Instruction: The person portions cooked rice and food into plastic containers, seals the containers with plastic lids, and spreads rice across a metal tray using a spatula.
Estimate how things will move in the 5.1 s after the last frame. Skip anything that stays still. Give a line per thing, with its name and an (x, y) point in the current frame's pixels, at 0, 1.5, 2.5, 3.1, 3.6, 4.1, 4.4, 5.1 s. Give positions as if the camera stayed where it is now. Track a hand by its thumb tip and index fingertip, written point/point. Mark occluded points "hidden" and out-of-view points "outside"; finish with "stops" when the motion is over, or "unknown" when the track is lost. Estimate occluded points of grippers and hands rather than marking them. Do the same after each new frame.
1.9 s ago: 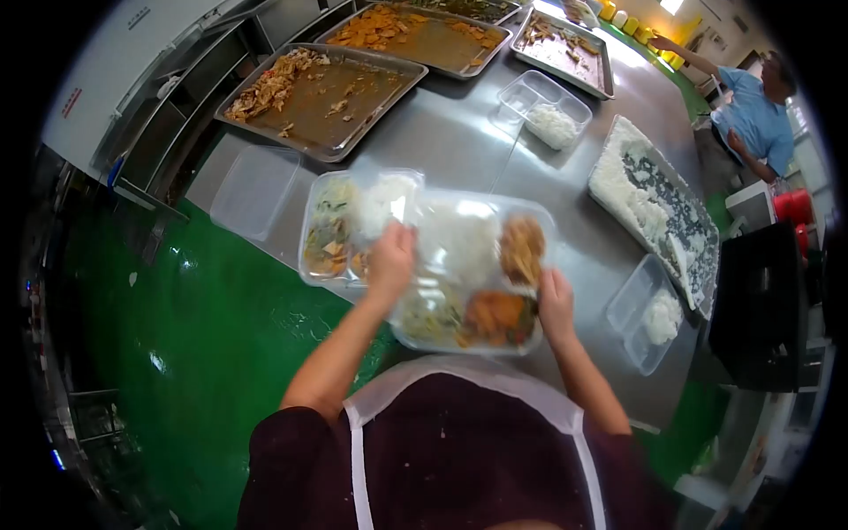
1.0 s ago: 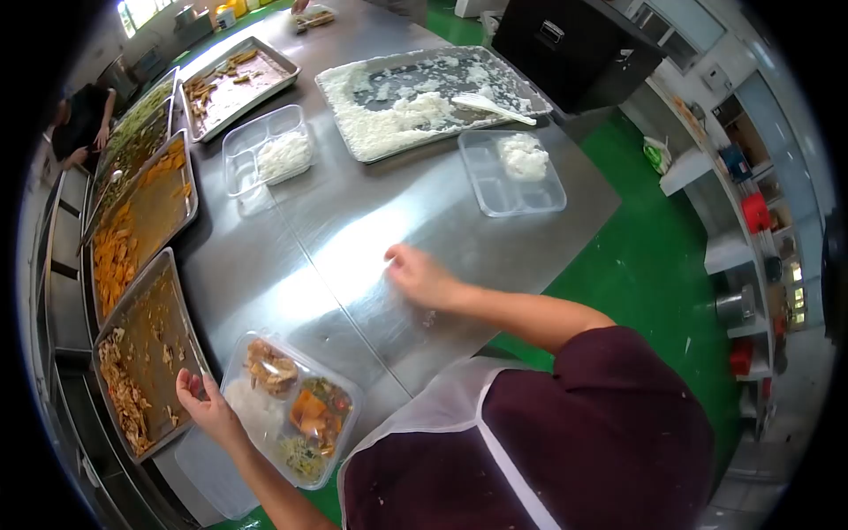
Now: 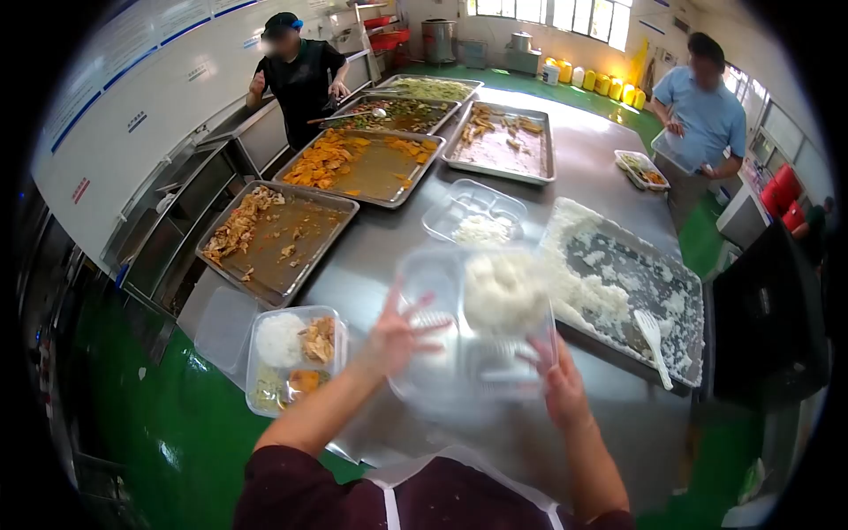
open clear compartment container with rice: (473, 325) (273, 156) stops
clear plastic lid: (227, 329) (227, 329) (186, 305) (472, 391) (506, 429) (500, 418) (495, 421) (494, 425)
left hand: (410, 331)/(401, 279) (219, 253)/(205, 248) (180, 341)/(183, 340) (380, 340)/(380, 327) (370, 429)/(380, 420) (361, 450)/(368, 432) (371, 452)/(381, 443) (379, 453)/(390, 446)
right hand: (552, 371)/(547, 338) (487, 393)/(493, 368) (474, 449)/(472, 429) (508, 441)/(497, 436) (533, 465)/(525, 462) (528, 457)/(521, 454) stops

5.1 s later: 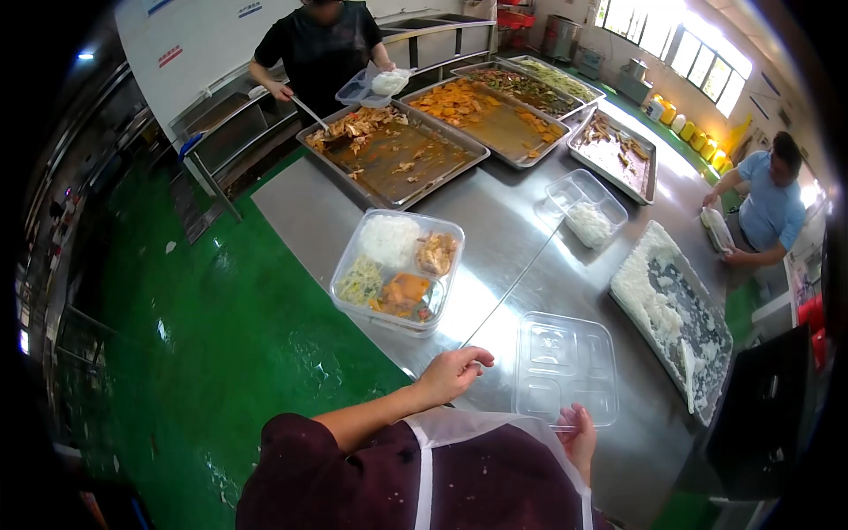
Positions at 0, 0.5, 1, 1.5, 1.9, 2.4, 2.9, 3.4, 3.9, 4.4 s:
clear plastic lid: (566, 371) (566, 370) (568, 369) (568, 369) (567, 367) (575, 376) (570, 376) (586, 383) (591, 387) (575, 373)
left hand: (477, 366)/(489, 361) (478, 365)/(490, 359) (482, 362)/(494, 358) (483, 362)/(496, 357) (483, 362)/(496, 357) (486, 366)/(500, 362) (461, 278)/(466, 263) (436, 253)/(432, 232) (456, 275)/(458, 252) (456, 286)/(459, 268)
right hand: (585, 410)/(577, 406) (585, 408)/(577, 404) (586, 409)/(579, 405) (586, 409)/(578, 405) (585, 408)/(578, 404) (585, 409)/(580, 404) (584, 410)/(579, 406) (589, 417)/(584, 412) (598, 421)/(590, 415) (590, 416)/(584, 410)

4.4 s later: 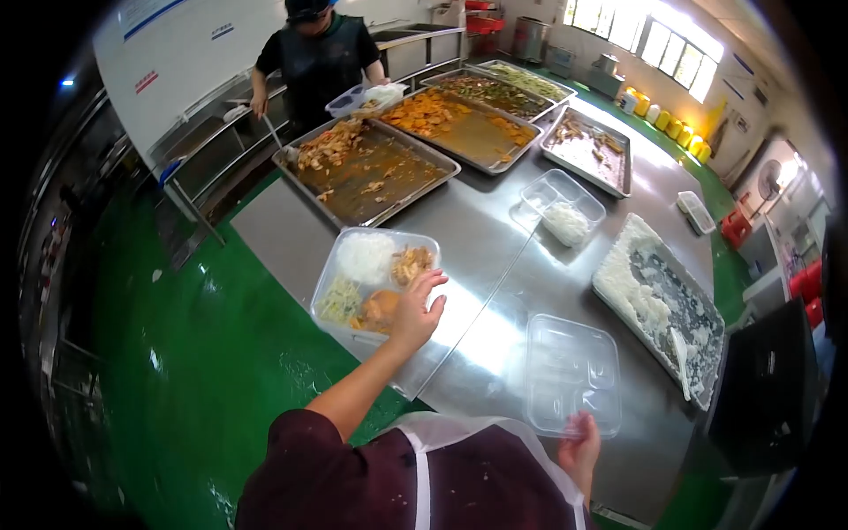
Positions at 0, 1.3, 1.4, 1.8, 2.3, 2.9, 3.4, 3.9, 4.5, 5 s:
clear plastic lid: (572, 376) (621, 364) (629, 373) (629, 364) (596, 337) (548, 344) (539, 372) (535, 355) (598, 317) (596, 320)
left hand: (443, 299)/(445, 280) (601, 357)/(600, 367) (594, 334)/(602, 358) (571, 349)/(580, 344) (545, 328)/(548, 321) (506, 323)/(513, 321) (499, 346)/(505, 336) (486, 316)/(490, 293) (432, 262)/(441, 257) (458, 279)/(466, 274)
right hand: (591, 418)/(584, 413) (632, 422)/(625, 415) (629, 428)/(624, 420) (617, 421)/(613, 412) (638, 423)/(634, 414) (575, 421)/(574, 420) (610, 387)/(624, 361) (594, 385)/(590, 387) (616, 384)/(610, 384) (615, 385)/(609, 385)

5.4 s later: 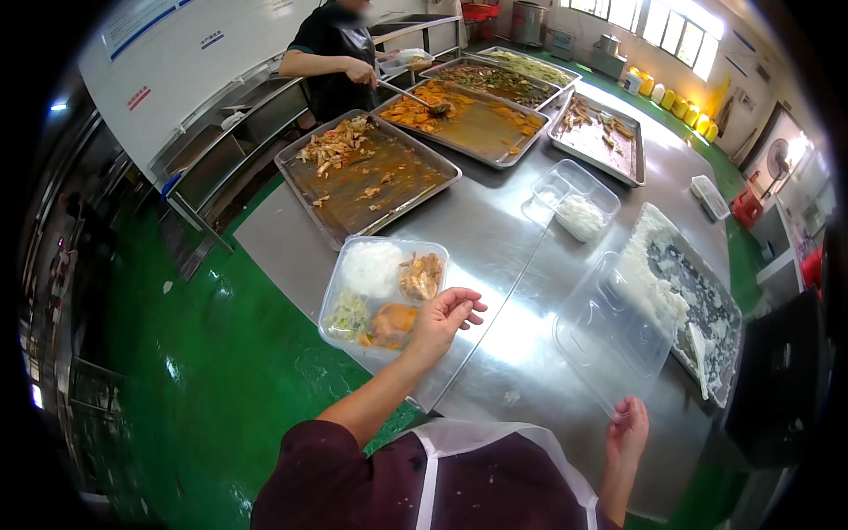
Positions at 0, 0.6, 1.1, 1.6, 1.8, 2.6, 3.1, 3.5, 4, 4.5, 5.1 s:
clear plastic lid: (617, 331) (610, 329) (611, 332) (609, 335) (609, 335) (603, 337) (599, 339) stops
left hand: (470, 303)/(480, 298) (467, 320)/(476, 314) (470, 328)/(480, 323) (477, 330)/(486, 325) (479, 331)/(488, 325) (482, 336)/(492, 329) (485, 338)/(494, 332) (488, 339)/(497, 333) (487, 341)/(497, 336) stops

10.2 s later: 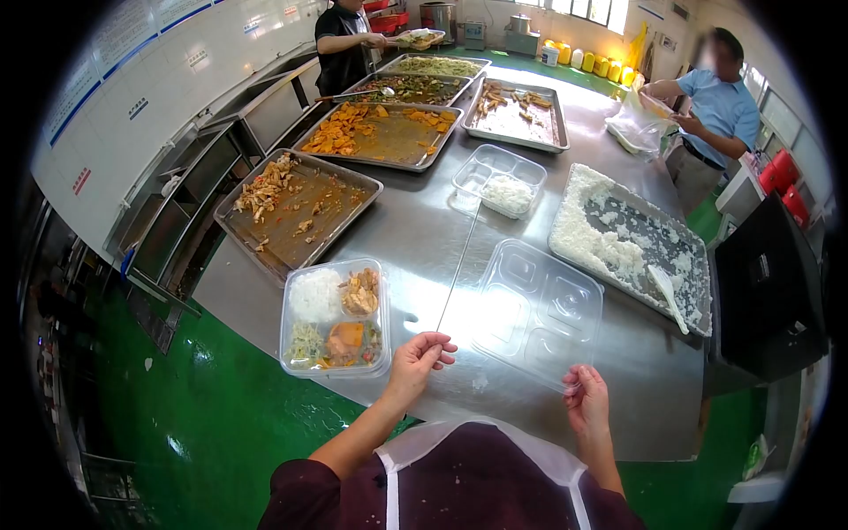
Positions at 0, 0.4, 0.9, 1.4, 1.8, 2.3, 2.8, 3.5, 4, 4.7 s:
open clear compartment container with rice: (417, 40) (417, 40) (417, 40) (417, 40) (417, 40) (417, 40) (417, 40) (271, 139) (270, 106) (304, 146)
clear plastic lid: (538, 313) (538, 312) (537, 313) (538, 312) (539, 309) (551, 221) (487, 82) (382, 84) (364, 63) (367, 101)
right hand: (585, 367)/(577, 369) (585, 367)/(578, 369) (585, 367)/(577, 369) (584, 366)/(577, 368) (585, 364)/(578, 366) (582, 298)/(577, 299) (472, 146)/(466, 147) (384, 130)/(377, 132) (379, 107)/(365, 110) (391, 127)/(365, 132)

